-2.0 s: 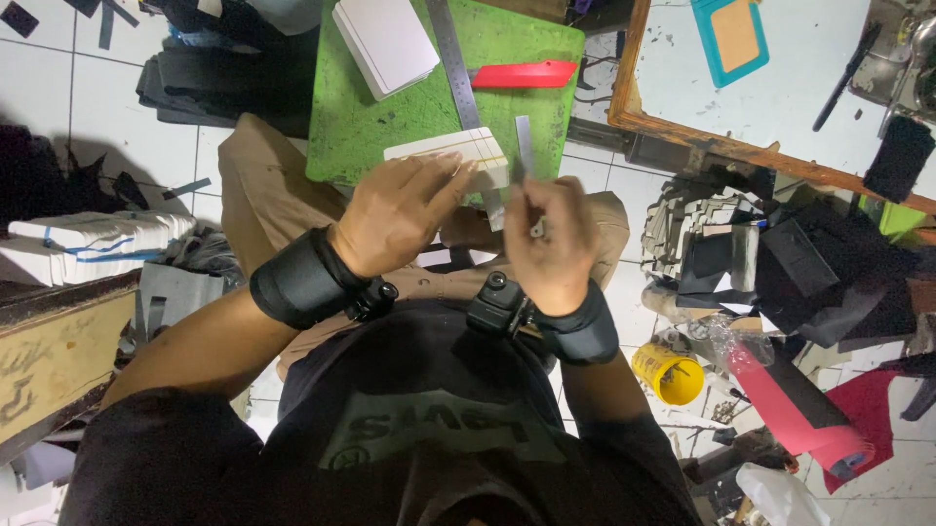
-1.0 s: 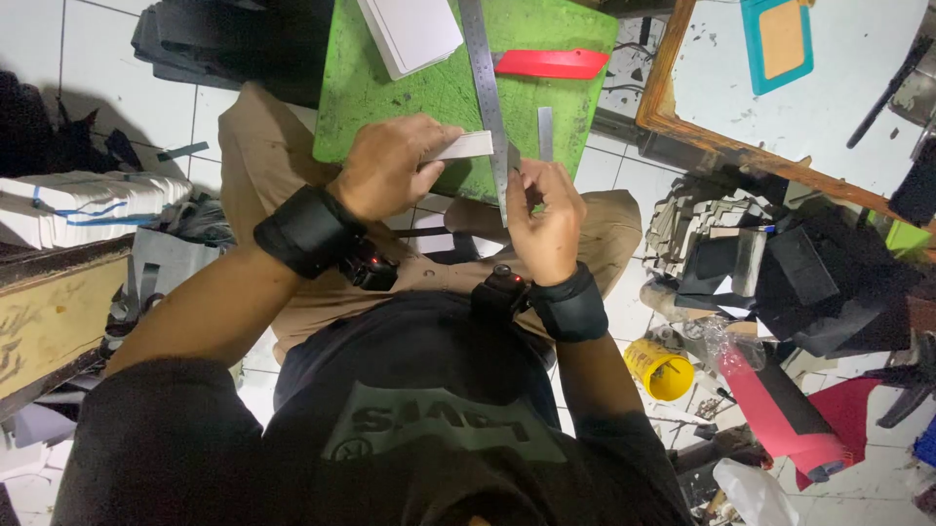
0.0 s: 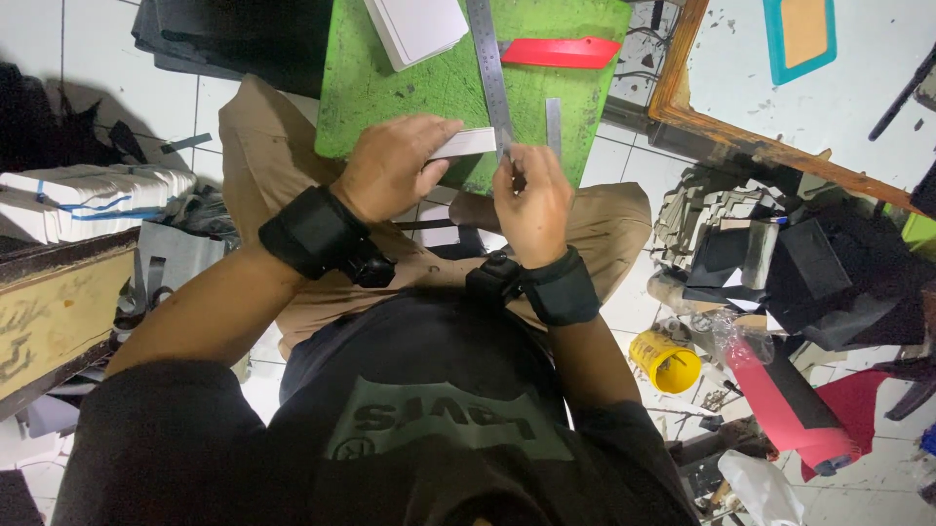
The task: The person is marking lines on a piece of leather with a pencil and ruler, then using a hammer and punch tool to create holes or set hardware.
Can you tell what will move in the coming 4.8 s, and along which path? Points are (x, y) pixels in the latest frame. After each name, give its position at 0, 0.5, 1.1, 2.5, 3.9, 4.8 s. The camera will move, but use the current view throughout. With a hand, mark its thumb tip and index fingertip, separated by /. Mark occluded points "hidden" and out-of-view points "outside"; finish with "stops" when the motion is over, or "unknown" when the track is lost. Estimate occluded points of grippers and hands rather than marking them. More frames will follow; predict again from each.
narrow-edged stack of white cards: (456, 143) (457, 143) (458, 147) (473, 136) (568, 465) (568, 465)
left hand: (445, 168)/(457, 119) (445, 167)/(457, 124) (442, 168)/(458, 127) (458, 147)/(490, 138) (308, 114)/(304, 96) (312, 138)/(313, 111)
right hand: (504, 163)/(511, 150) (497, 161)/(503, 153) (497, 162)/(501, 151) (503, 165)/(494, 157) (579, 232)/(573, 224) (716, 477)/(711, 475)

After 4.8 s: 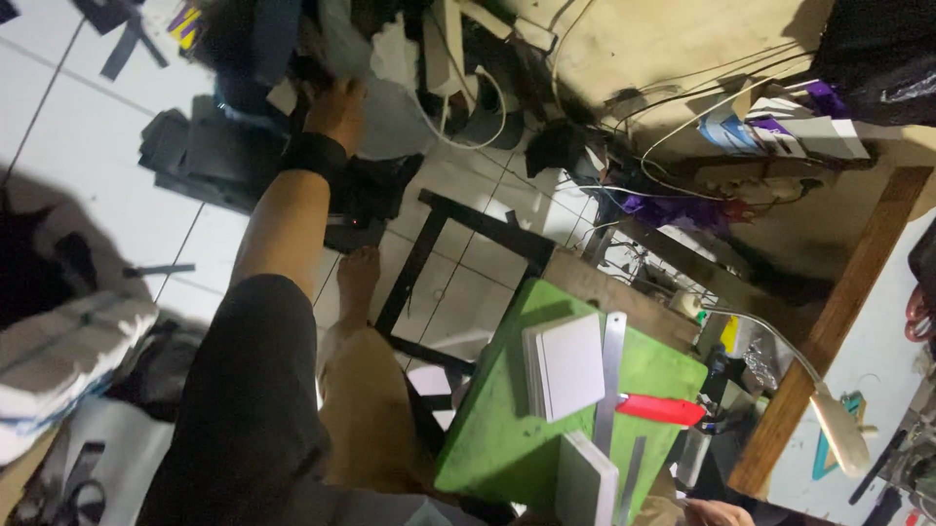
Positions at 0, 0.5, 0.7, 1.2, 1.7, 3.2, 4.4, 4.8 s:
ball-peen hammer with dark handle: hidden hidden hidden (384, 131) (578, 221) (663, 201) (647, 210) (645, 211)
left hand: (356, 115)/(360, 86) (320, 122)/(319, 118) (313, 129)/(307, 113) (352, 177)/(340, 164) (525, 263)/(536, 247) (525, 202)/(534, 187) (533, 205)/(540, 190) (536, 202)/(536, 192)
right hand: (709, 502)/(703, 499) (703, 504)/(674, 500) (683, 480)/(668, 477) (610, 326)/(603, 324) (604, 220)/(598, 210) (618, 220)/(612, 205) (603, 229)/(598, 215) (601, 231)/(596, 217)

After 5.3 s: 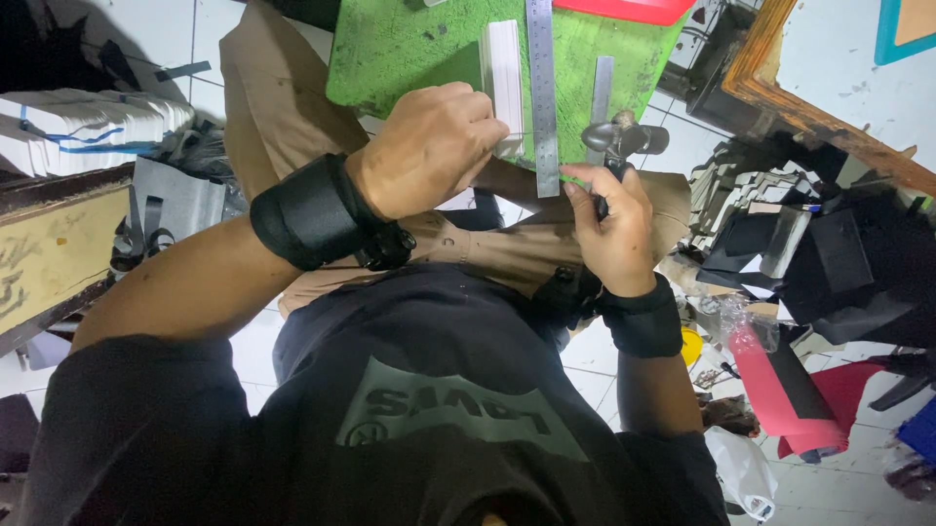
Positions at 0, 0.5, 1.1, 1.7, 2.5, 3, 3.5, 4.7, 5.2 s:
left hand: (495, 147)/(494, 140) (495, 147)/(491, 139) (492, 152)/(497, 135) (492, 152)/(495, 136) (501, 146)/(493, 141) (504, 138)/(491, 141) (496, 137)/(492, 133) (483, 134)/(483, 123) (499, 138)/(502, 129)

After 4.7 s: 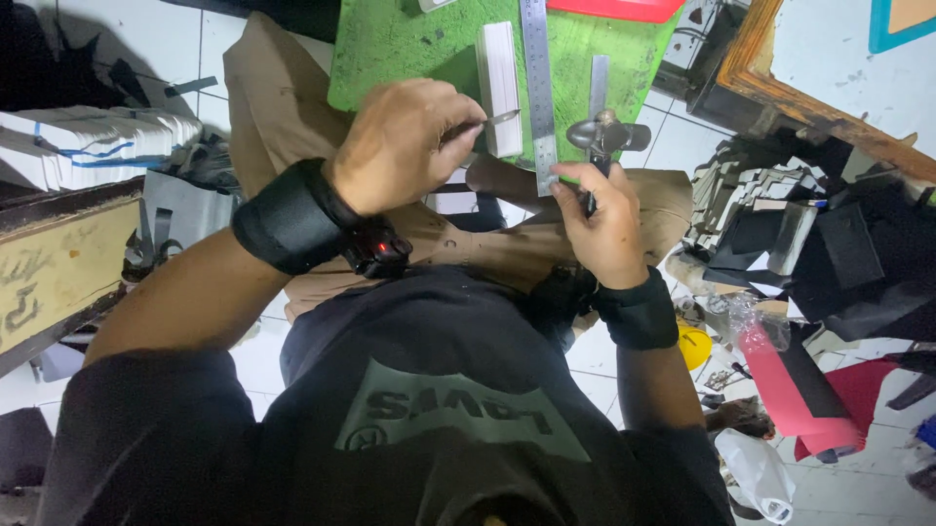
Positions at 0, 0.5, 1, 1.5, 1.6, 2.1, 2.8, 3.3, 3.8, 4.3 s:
small thin metal blade: (494, 120) (504, 129) (505, 124) (505, 126) (505, 125) (508, 125) stops
ball-peen hammer with dark handle: (601, 155) (601, 159) (601, 159) (602, 159) (601, 159) (602, 159) (604, 160) (604, 160) (604, 161) (620, 160)
left hand: (475, 134)/(475, 123) (492, 138)/(494, 128) (494, 136)/(494, 127) (494, 134)/(492, 129) (493, 134)/(492, 129) (496, 139)/(493, 132) stops
right hand: (555, 187)/(556, 168) (556, 191)/(556, 171) (556, 191)/(557, 172) (555, 192)/(556, 172) (555, 192)/(556, 172) (556, 192)/(557, 173) (558, 192)/(559, 172) (557, 193)/(558, 173) (558, 194)/(558, 173) (589, 183)/(624, 155)

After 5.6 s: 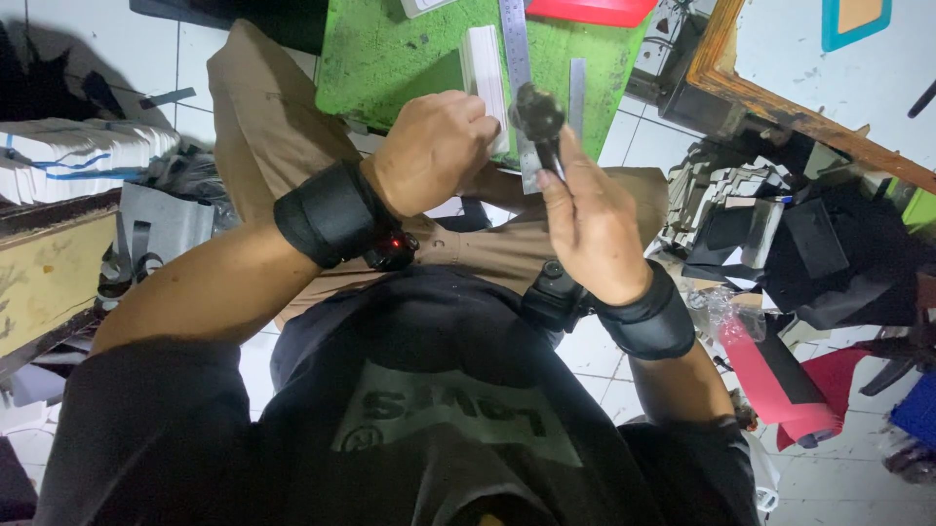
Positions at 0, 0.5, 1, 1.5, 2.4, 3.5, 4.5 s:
ball-peen hammer with dark handle: (546, 137) (529, 145) (534, 144) (541, 139) (530, 143) (545, 145) (575, 103)
right hand: (540, 176)/(551, 122) (534, 176)/(545, 119) (538, 178)/(548, 121) (534, 180)/(545, 120) (529, 178)/(543, 120) (542, 180)/(560, 125) (568, 141)/(590, 84)

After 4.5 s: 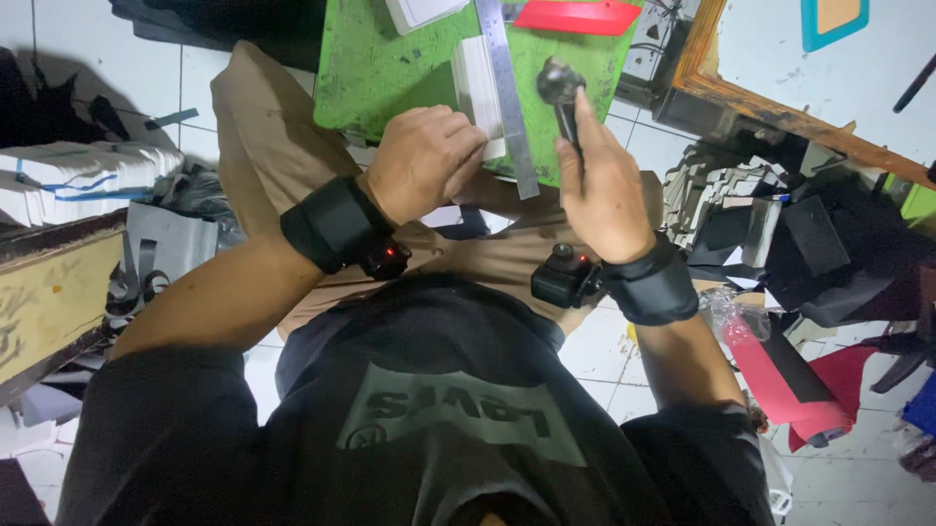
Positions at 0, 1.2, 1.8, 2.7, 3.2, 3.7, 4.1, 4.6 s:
ball-peen hammer with dark handle: (565, 108) (546, 86) stops
left hand: (481, 154)/(475, 148) (480, 161)/(473, 153) (478, 169)/(474, 157) (480, 174)/(493, 93) stops
right hand: (560, 145)/(579, 89) (511, 151)/(497, 141) (511, 155)/(499, 146) (509, 165)/(494, 142) (511, 155)/(494, 137) (510, 151)/(493, 138) (510, 144)/(492, 138) (540, 133)/(531, 119)

